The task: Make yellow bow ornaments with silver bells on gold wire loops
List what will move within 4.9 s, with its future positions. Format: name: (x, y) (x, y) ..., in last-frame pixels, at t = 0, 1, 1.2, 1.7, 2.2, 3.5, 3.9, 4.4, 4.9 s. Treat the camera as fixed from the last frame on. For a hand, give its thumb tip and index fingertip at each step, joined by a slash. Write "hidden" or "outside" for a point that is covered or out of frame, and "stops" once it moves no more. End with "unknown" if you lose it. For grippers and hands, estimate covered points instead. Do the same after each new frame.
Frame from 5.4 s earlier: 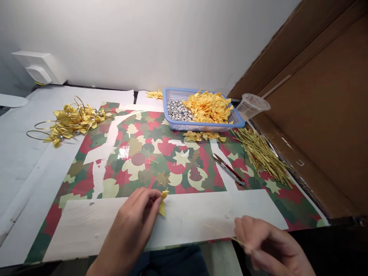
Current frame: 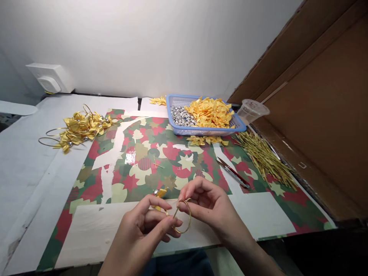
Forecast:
gold wire loop: (182, 217) (174, 225) (176, 227) (172, 229) (171, 219) (175, 224) (174, 225) stops
left hand: (178, 211)/(166, 213) (178, 224)/(174, 237) (177, 223)/(172, 238) (173, 226)/(171, 238) (168, 211)/(172, 212) (169, 219)/(177, 211) (169, 218)/(177, 216) (170, 218)/(177, 219) (168, 219)/(177, 223)
right hand: (179, 207)/(190, 201) (167, 213)/(175, 202) (168, 213)/(168, 208) (169, 215)/(169, 220) (173, 208)/(171, 213) (174, 211)/(174, 215) stops

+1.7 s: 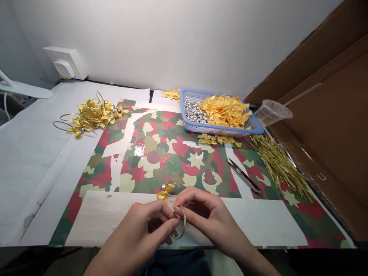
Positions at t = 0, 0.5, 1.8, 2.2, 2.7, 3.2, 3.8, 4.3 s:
gold wire loop: (179, 222) (178, 213) (182, 218) (181, 219) (180, 219) (179, 220) stops
left hand: (180, 219)/(177, 231) (176, 204)/(179, 206) (176, 212)/(184, 206) (176, 211)/(184, 210) (177, 211)/(184, 214) (175, 212)/(183, 217) (173, 213)/(181, 219) (174, 212)/(181, 220)

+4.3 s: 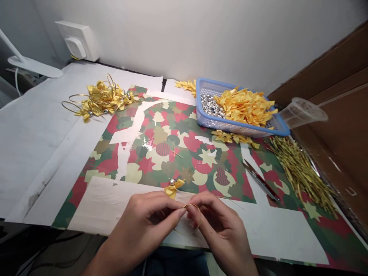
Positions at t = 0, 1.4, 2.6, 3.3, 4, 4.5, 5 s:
yellow bow with silver bell: (174, 187) (177, 192) (176, 184) (176, 186) (180, 184) stops
gold wire loop: (187, 219) (184, 200) (171, 195) (165, 195) (167, 192) stops
needle with gold thread: hidden (191, 192) (197, 192) (217, 211) (189, 186) (189, 188) (187, 189)
left hand: (181, 207)/(189, 217) (174, 187)/(186, 180) (172, 185)/(161, 188) (181, 188)/(175, 180) (184, 186)/(179, 177) stops
right hand: (188, 206)/(187, 211) (185, 187)/(183, 193) (204, 194)/(199, 199) (219, 212)/(231, 214) (192, 190)/(202, 191) (192, 192)/(202, 195) (194, 194)/(201, 199)

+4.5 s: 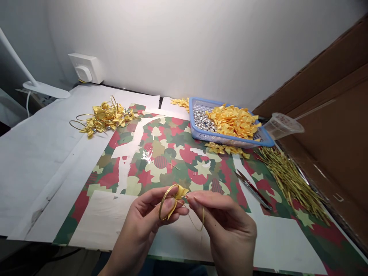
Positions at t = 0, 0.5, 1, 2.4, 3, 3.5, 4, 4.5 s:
left hand: (181, 196)/(177, 189) (180, 197)/(177, 190) (181, 197)/(179, 191) (182, 200)/(179, 193) (184, 203)/(181, 196) (183, 201)/(179, 194) (181, 200)/(178, 194) (179, 201)/(176, 196)

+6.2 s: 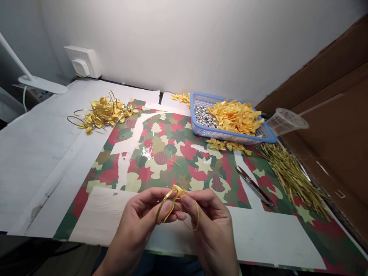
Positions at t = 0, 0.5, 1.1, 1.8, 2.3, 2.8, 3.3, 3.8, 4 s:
yellow bow with silver bell: (177, 194) (176, 194) (174, 194) (168, 188) (176, 197) (178, 195) (174, 193) stops
gold wire loop: (166, 206) (165, 206) (161, 204) (169, 208) (182, 219) (183, 212) (183, 206) stops
needle with gold thread: (179, 199) (180, 201) (177, 202) (155, 202) (177, 204) (184, 200) (228, 213) (289, 225) (293, 226)
left hand: (179, 199)/(177, 195) (176, 198)/(173, 193) (174, 198)/(156, 198) (167, 195)/(144, 209) (168, 206)/(160, 227) (171, 201)/(165, 215) (170, 198)/(162, 211) stops
right hand: (185, 196)/(188, 198) (189, 196)/(186, 205) (186, 199)/(184, 207) (226, 209)/(224, 198) (189, 205)/(180, 210) (194, 203)/(185, 206) (236, 203)/(229, 214) (281, 215)/(278, 235) (277, 216)/(275, 233)

